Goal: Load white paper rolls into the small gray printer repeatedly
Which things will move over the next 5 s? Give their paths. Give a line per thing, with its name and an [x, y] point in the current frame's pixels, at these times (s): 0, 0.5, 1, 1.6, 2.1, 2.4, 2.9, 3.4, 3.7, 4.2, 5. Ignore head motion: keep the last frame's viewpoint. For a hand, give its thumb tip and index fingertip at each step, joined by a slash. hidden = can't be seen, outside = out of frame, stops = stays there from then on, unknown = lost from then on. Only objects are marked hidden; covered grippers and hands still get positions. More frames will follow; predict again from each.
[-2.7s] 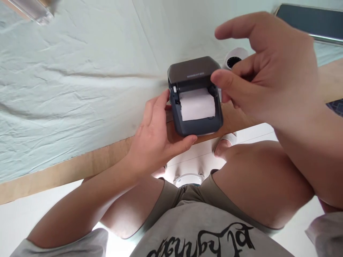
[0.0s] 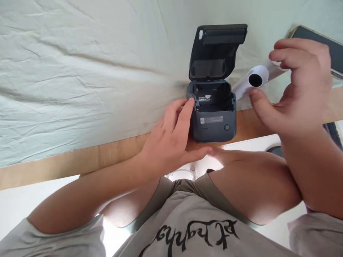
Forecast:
thin white paper roll with wide black core: [251, 82] [252, 90] [233, 92] [208, 94] [213, 108] [214, 112] [215, 123] stops
left hand: [208, 149]/[197, 100] [208, 148]/[197, 100] [205, 150]/[197, 99] [205, 149]/[197, 98] [206, 150]/[211, 118] [203, 155]/[212, 129] [205, 154]/[212, 124] [208, 146]/[202, 103] [209, 146]/[207, 97] [211, 143]/[199, 90] [212, 145]/[188, 93]
right hand: [248, 97]/[261, 55] [232, 98]/[230, 79] unknown

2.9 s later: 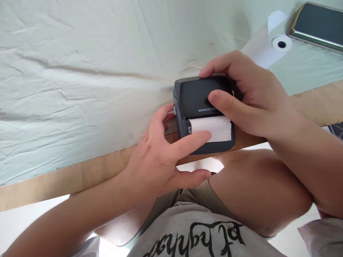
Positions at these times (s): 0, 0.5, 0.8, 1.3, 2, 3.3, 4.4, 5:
white paper roll with small core: [267, 49] [267, 49] [267, 49] [267, 49] [267, 49] [267, 49] [266, 53] [272, 58]
thin white paper roll with wide black core: [211, 129] [211, 129] [211, 129] [211, 129] [211, 129] hidden [246, 84] [246, 84]
left hand: [202, 166]/[205, 133] [202, 159]/[192, 108] [205, 158]/[195, 102] [206, 155]/[185, 93] [209, 157]/[178, 97] [201, 154]/[187, 103] [198, 153]/[183, 104] [198, 153]/[184, 104]
right hand: [204, 95]/[196, 83] [203, 104]/[188, 81] [228, 96]/[208, 68] [232, 114]/[209, 71] [214, 110]/[212, 66] unknown

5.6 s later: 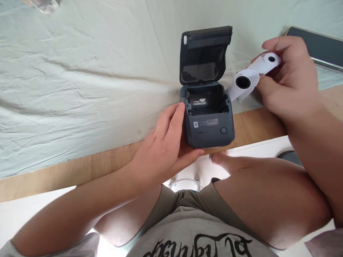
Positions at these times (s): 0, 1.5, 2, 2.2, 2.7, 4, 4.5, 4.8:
white paper roll with small core: [264, 65] hidden [204, 97] [206, 103] [210, 114] [214, 122] stops
left hand: [198, 148]/[187, 104] [201, 149]/[187, 103] [202, 149]/[187, 103] [200, 148]/[191, 101] [186, 145]/[219, 137] [186, 143]/[218, 133] [188, 143]/[211, 128] [203, 151]/[189, 101]

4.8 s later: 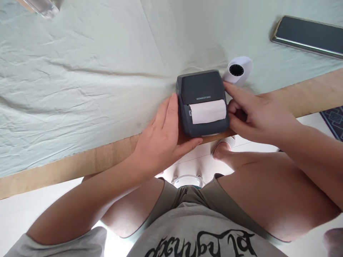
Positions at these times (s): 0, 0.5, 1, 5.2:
left hand: [200, 141]/[185, 93] [202, 141]/[183, 95] [200, 141]/[184, 93] [206, 144]/[179, 99]
right hand: [226, 115]/[210, 86] [227, 116]/[207, 86] [229, 105]/[208, 91] unknown

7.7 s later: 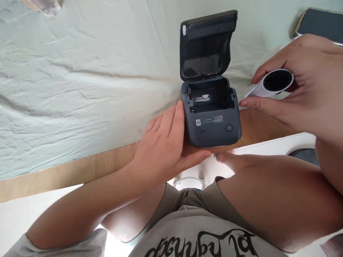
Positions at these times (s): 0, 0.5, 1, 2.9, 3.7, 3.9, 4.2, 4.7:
small gray printer: [211, 105] [211, 105] [210, 106] [212, 108] stops
thin white paper roll with wide black core: [270, 85] [265, 85] hidden [216, 121] stops
left hand: [212, 156]/[184, 101] [213, 157]/[186, 102] [214, 156]/[184, 100] [198, 155]/[208, 138] [203, 152]/[189, 98] [206, 151]/[185, 102] [208, 151]/[184, 101] [206, 148]/[185, 100]
right hand: [241, 94]/[244, 82] [245, 94]/[251, 87] unknown

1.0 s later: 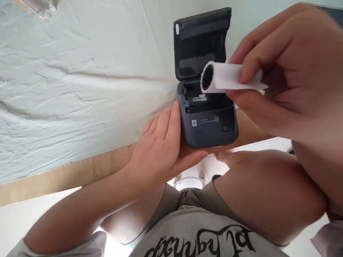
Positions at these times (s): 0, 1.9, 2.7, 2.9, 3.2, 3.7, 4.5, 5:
thin white paper roll with wide black core: hidden [213, 121] [213, 123] [213, 123] [213, 123] [213, 123] [208, 108] [211, 103]
left hand: [211, 157]/[181, 100] [197, 155]/[206, 139] [202, 152]/[185, 99] [204, 151]/[182, 102] [206, 151]/[181, 102] [204, 149]/[181, 100] [208, 153]/[180, 103] [208, 153]/[182, 104]

